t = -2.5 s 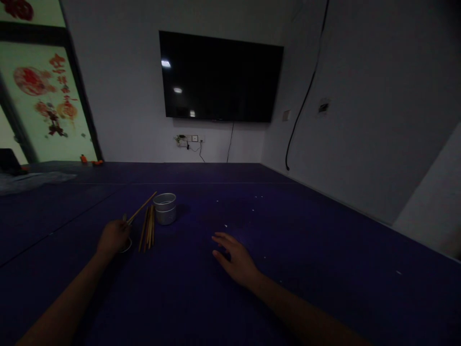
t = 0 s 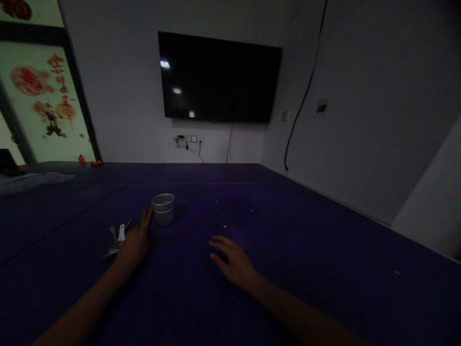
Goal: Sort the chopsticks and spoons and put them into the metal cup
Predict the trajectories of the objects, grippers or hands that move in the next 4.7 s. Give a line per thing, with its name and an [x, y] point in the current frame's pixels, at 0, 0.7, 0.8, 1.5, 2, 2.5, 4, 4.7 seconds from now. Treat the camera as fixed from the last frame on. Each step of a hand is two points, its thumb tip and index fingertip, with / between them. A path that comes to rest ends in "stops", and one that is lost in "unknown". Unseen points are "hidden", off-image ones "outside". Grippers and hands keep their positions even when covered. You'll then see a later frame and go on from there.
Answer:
bunch of wooden chopsticks: hidden [143, 228] [143, 228] [142, 227] [138, 226] [135, 214] [206, 246] [208, 245]

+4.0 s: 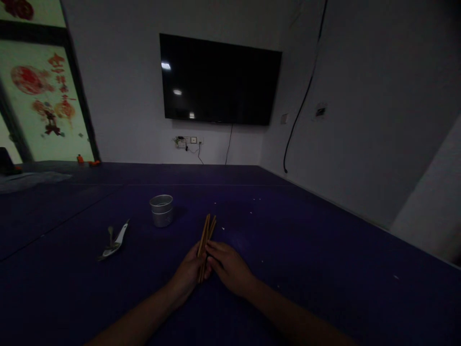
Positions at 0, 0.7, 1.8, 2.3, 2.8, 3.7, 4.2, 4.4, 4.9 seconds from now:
left hand: [211, 251]/[211, 243] [214, 257]/[217, 242] [195, 257]/[198, 243] [196, 261]/[204, 248] [199, 258]/[206, 253] [196, 260]/[207, 250] [196, 260]/[208, 254] [197, 260]/[210, 255] [200, 260]/[210, 261]
right hand: [208, 259]/[200, 248] [208, 261]/[198, 248] [206, 274]/[195, 260] [206, 273]/[197, 259] [206, 274]/[195, 261] [206, 274]/[197, 264] [205, 275]/[197, 263] [206, 274]/[197, 264] [206, 274]/[199, 267]

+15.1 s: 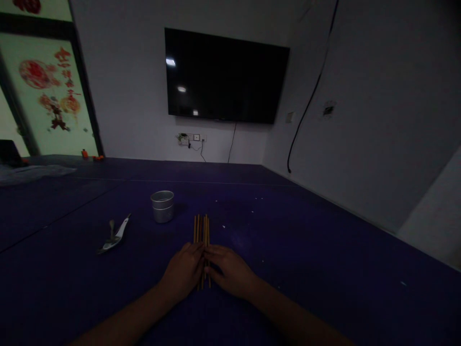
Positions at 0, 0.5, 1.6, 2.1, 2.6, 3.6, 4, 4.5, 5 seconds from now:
left hand: [202, 260]/[209, 251] [203, 260]/[210, 251] [201, 260]/[208, 255] [201, 257]/[208, 254] [199, 254]/[206, 247] [200, 248]/[206, 243] [199, 249]/[205, 242] [200, 249]/[207, 245] [200, 252]/[207, 245]

